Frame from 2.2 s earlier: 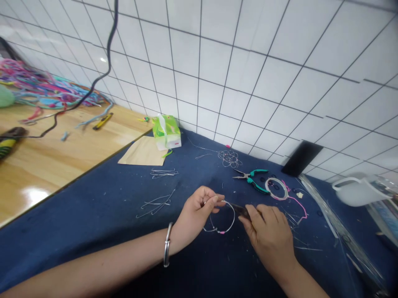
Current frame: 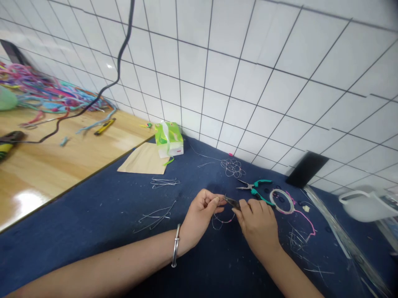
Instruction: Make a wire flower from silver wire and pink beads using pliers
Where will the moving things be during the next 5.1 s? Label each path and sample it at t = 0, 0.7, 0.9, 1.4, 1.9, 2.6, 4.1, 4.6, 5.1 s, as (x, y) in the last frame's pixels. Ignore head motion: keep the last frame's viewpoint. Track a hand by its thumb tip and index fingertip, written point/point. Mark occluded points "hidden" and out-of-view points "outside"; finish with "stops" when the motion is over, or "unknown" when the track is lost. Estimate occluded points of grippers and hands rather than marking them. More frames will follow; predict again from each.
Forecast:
silver wire ring with pink beads: (223, 211) (222, 212) (222, 214) (218, 220) (215, 217) (214, 223) (215, 218) stops
yellow-handled pliers: (236, 204) (236, 204) (236, 204) (238, 210) (236, 214) (235, 216) (236, 212) stops
right hand: (238, 210)/(241, 202) (239, 212)/(242, 202) (239, 212)/(242, 202) (241, 214)/(243, 206) (239, 217)/(239, 206) stops

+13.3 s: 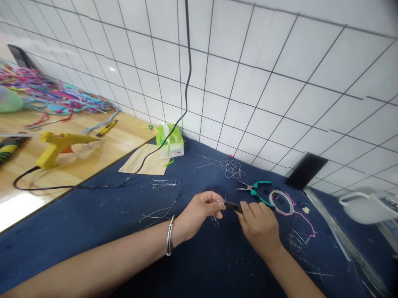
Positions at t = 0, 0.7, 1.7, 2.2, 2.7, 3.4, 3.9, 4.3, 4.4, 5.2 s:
silver wire ring with pink beads: (216, 213) (215, 214) (221, 218) (222, 219) (220, 214) (223, 227) (223, 229) (223, 235) (223, 235) (223, 244)
yellow-handled pliers: (237, 208) (237, 208) (236, 211) (237, 214) (242, 236) (248, 229) stops
left hand: (224, 204)/(224, 205) (224, 204)/(225, 205) (223, 204)/(223, 207) (224, 206)/(221, 209) (219, 198)/(219, 200) (223, 209)/(223, 210) (225, 210)/(223, 212) (227, 215)/(224, 216) (226, 214)/(225, 216) (227, 220)/(225, 221)
right hand: (240, 214)/(241, 203) (240, 214)/(241, 204) (239, 216)/(240, 206) (239, 217)/(238, 206) (245, 242)/(246, 234) (228, 250)/(230, 228) (231, 246)/(228, 236) (236, 245)/(234, 237) (236, 243)/(234, 237) (239, 242)/(235, 240)

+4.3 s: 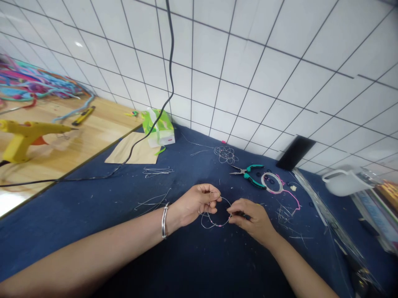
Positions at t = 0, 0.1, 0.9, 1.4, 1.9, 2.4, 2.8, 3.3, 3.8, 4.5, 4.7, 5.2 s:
silver wire ring with pink beads: (219, 213) (219, 213) (219, 220) (222, 223) (226, 223) (225, 228) (225, 227) (225, 228) (225, 226) (222, 217) (221, 219) (219, 219)
yellow-handled pliers: (241, 207) (241, 207) (241, 207) (241, 207) (241, 207) (241, 207) (241, 207) (241, 207) (241, 207) (244, 215) (242, 215) (265, 208)
left hand: (221, 195)/(219, 197) (221, 195)/(220, 196) (222, 200)/(220, 201) (224, 203)/(222, 205) (224, 202)/(226, 207) (227, 207)/(228, 213) (227, 207)/(229, 215) (226, 204)/(229, 214) (226, 203)/(227, 211) (223, 201)/(224, 205) stops
right hand: (230, 220)/(228, 214) (231, 219)/(229, 214) (233, 218)/(229, 216) (233, 210)/(232, 214) (234, 211)/(231, 213) (234, 213)/(226, 209) (232, 213)/(229, 210) (232, 214)/(229, 214) (233, 213)/(228, 211) (246, 227)/(241, 211) (248, 221)/(244, 212) (264, 218)/(260, 208)

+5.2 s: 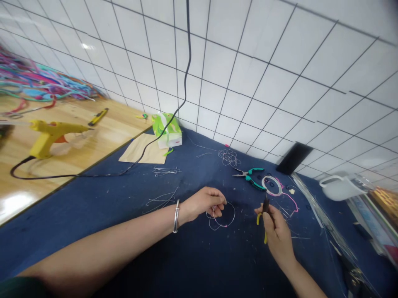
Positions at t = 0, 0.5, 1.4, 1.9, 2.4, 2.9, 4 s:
yellow-handled pliers: (266, 207) (259, 223) (243, 210) (243, 215) (241, 216) (239, 216) (242, 213)
right hand: (265, 215)/(261, 207) (254, 223)/(250, 214) (243, 214)/(244, 208) (242, 218)/(246, 215) (240, 218)/(245, 216) (240, 219)/(244, 218) (244, 216)/(246, 216)

